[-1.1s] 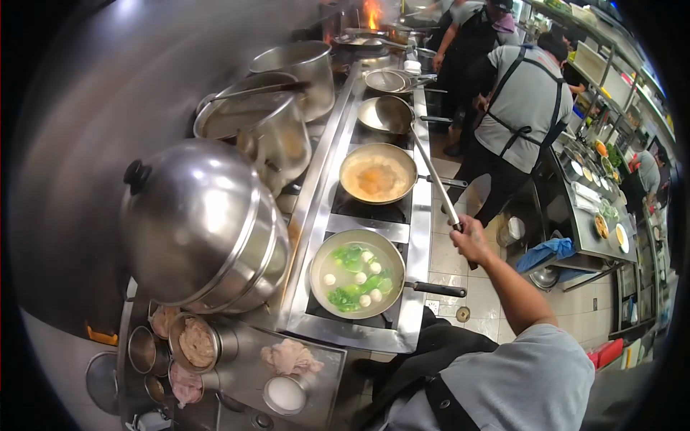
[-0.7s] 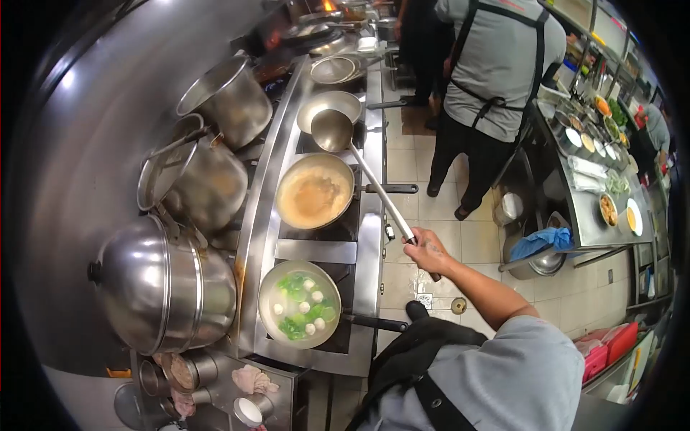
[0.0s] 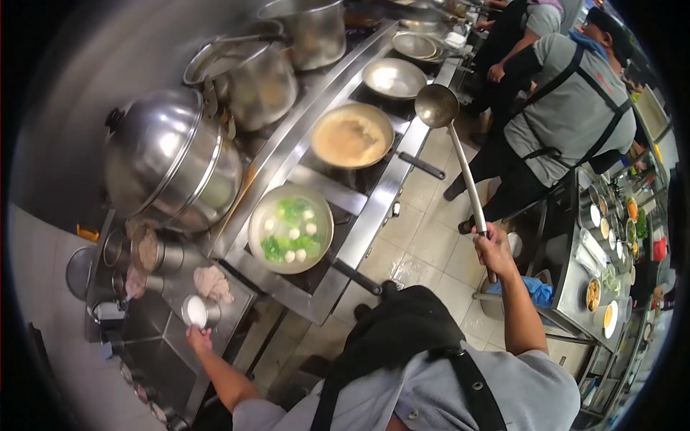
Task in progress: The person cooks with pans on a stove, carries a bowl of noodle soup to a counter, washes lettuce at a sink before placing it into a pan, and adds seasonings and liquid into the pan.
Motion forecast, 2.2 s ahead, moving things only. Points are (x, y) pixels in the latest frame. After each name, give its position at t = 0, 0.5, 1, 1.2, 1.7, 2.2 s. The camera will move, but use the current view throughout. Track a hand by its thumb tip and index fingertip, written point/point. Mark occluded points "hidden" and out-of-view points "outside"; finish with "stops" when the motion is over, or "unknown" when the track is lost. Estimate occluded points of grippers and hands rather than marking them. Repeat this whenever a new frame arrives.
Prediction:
long-handled metal ladle: (458, 151) (412, 141) (423, 131) (418, 119) (399, 123) (411, 116)
metal cup of white liquid: (199, 312) (206, 306) (308, 179) (333, 135) (334, 115) (333, 108)
left hand: (196, 323)/(194, 321) (200, 323)/(196, 324) (289, 199)/(286, 199) (317, 149)/(314, 149) (320, 119)/(317, 121) (318, 112)/(315, 115)
right hand: (477, 235)/(474, 231) (441, 180)/(441, 177) (444, 152)/(455, 156) (450, 147)/(451, 150) (442, 146)/(440, 149) (451, 146)/(452, 142)

